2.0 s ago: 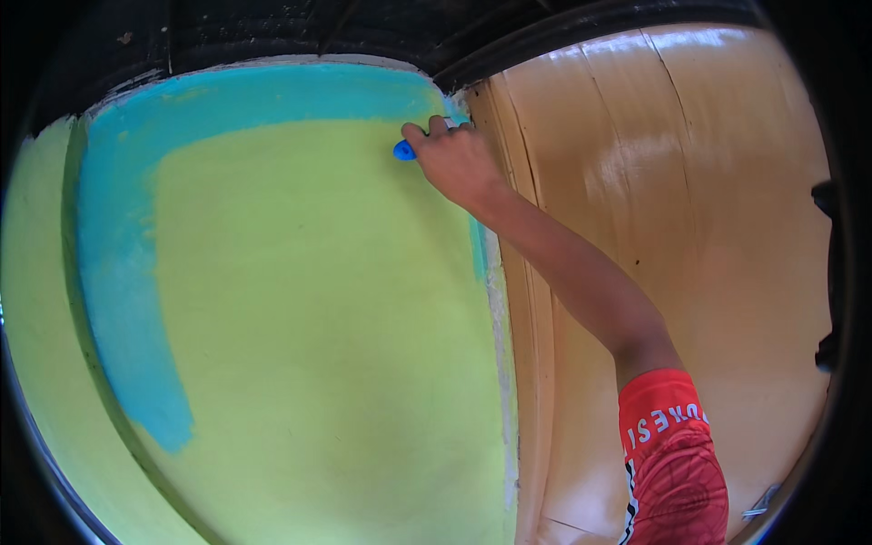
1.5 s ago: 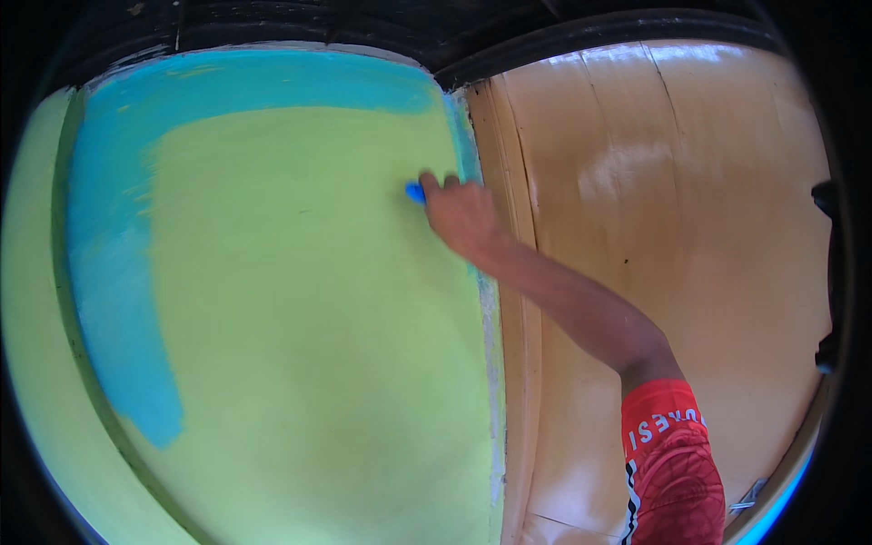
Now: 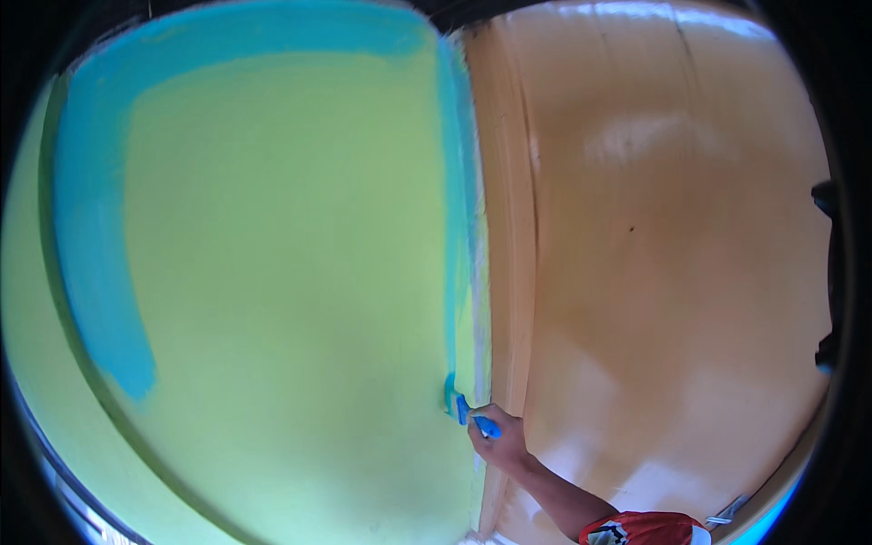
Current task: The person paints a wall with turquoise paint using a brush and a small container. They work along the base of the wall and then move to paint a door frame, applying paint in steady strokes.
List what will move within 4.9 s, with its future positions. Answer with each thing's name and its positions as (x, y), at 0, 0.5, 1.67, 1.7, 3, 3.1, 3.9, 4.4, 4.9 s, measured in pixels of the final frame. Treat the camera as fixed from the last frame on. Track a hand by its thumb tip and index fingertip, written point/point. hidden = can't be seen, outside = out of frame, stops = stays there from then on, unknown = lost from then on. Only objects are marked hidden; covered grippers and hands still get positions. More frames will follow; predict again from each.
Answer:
blue-handled paintbrush: (467, 411) (450, 479) (412, 530) (411, 531) (415, 529) (418, 529) (425, 529) outside outside
small turquoise paint container: hidden (383, 544) outside outside outside outside outside outside outside
left hand: outside outside/(359, 531) outside/(364, 538) outside/(365, 538) outside outside outside outside outside
right hand: (471, 415)/(475, 411) (473, 455)/(480, 442) (416, 529)/(419, 513) (414, 529)/(418, 513) (426, 517)/(431, 505) (427, 517)/(432, 503) (441, 530)/(447, 514) outside outside

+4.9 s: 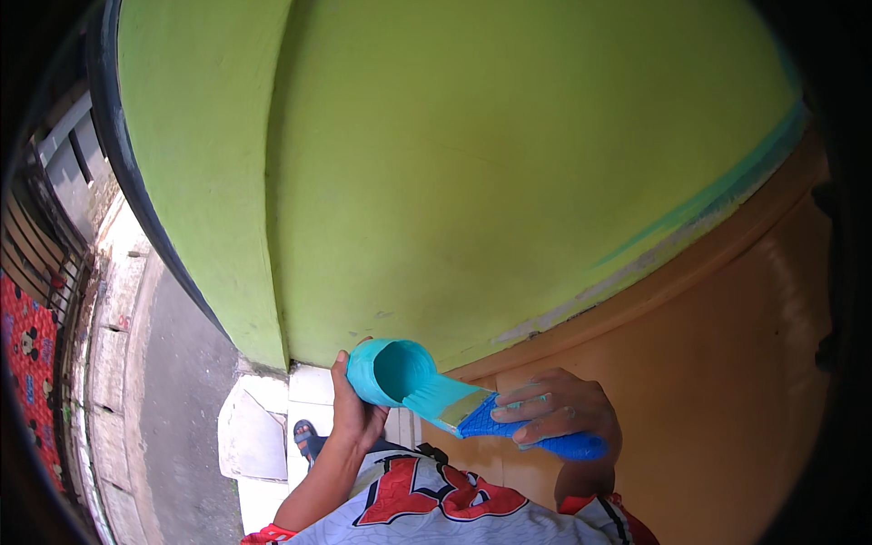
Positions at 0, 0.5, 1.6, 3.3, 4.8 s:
blue-handled paintbrush: (490, 416) (501, 360) (569, 306) hidden (722, 215)
small turquoise paint container: (390, 372) (382, 369) hidden (313, 378) hidden
left hand: (338, 352)/(375, 344) (336, 351)/(369, 338) (332, 336)/(365, 326) (308, 373)/(329, 357) (341, 329)/(368, 330)
right hand: (526, 448)/(526, 432) (545, 357)/(544, 343) (598, 314)/(595, 309) unknown

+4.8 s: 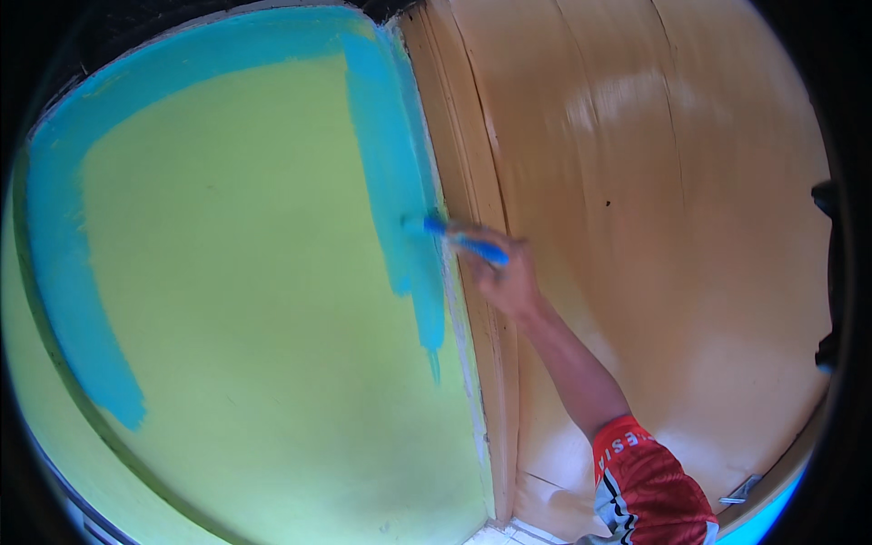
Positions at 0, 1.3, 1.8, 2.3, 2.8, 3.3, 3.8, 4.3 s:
blue-handled paintbrush: (447, 232) (426, 254) (450, 368) (423, 170) (455, 413) (436, 335) (468, 317) (475, 436)
right hand: (465, 264)/(456, 246) (429, 269)/(426, 254) (456, 371)/(450, 359) (442, 192)/(438, 181) (464, 413)/(458, 409) (458, 362)/(447, 352) (474, 346)/(477, 338) (471, 442)/(475, 438)

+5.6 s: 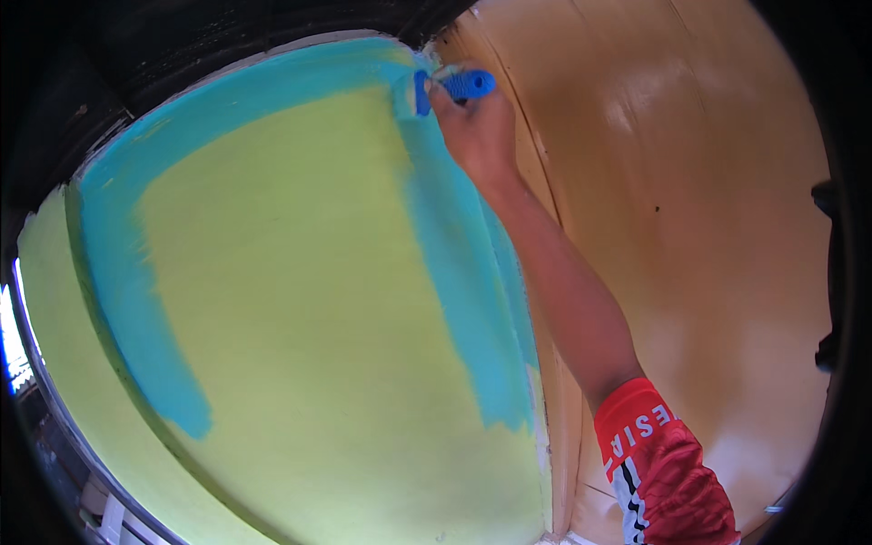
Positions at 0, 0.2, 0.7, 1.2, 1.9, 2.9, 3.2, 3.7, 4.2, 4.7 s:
blue-handled paintbrush: (433, 91) (397, 112) (461, 261) (409, 265) (433, 122) (409, 372) (404, 342) (351, 283) (311, 75) (345, 411)
right hand: (430, 99)/(441, 95) (413, 132)/(409, 117) (479, 269)/(468, 259) (438, 283)/(415, 271) (459, 139)/(444, 128) (436, 365)/(407, 362) (424, 345)/(408, 340) (390, 310)/(354, 299) (331, 103)/(323, 92) (365, 414)/(344, 413)

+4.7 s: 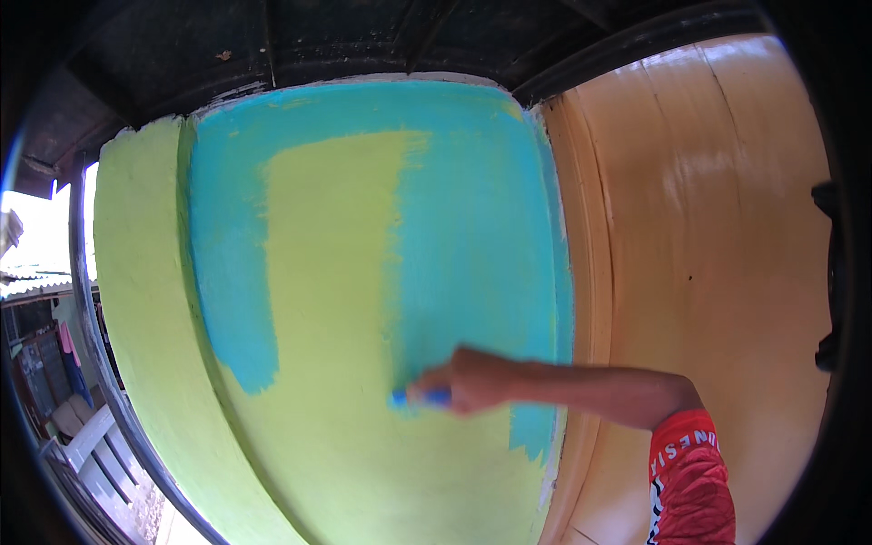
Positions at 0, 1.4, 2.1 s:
blue-handled paintbrush: (411, 396) (371, 469) (306, 448)
right hand: (429, 402)/(410, 398) (392, 468)/(370, 475) (318, 425)/(299, 429)

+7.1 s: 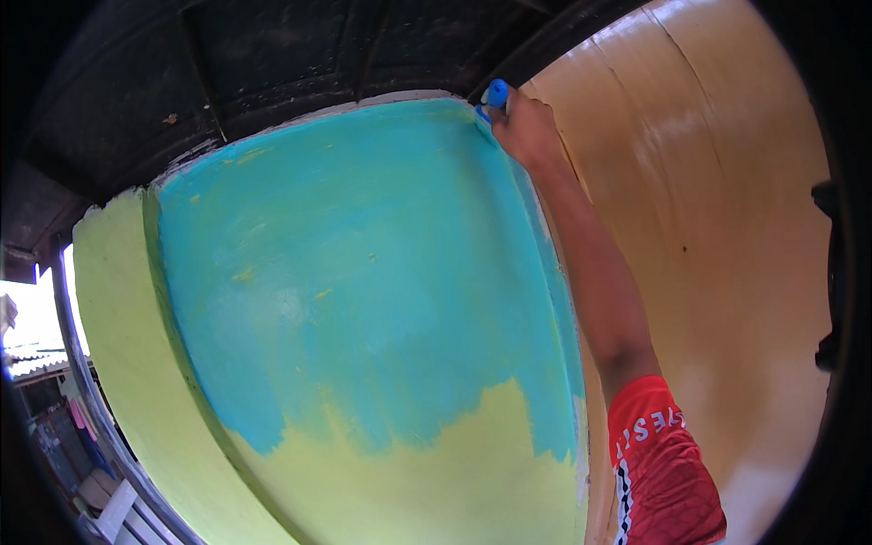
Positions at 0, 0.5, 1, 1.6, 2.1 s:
blue-handled paintbrush: (489, 106) (486, 112) (282, 277) (258, 378) (235, 371)
right hand: (491, 109)/(492, 98) (486, 117)/(489, 99) (308, 303)/(284, 296) (277, 389)/(264, 390) (261, 396)/(239, 389)

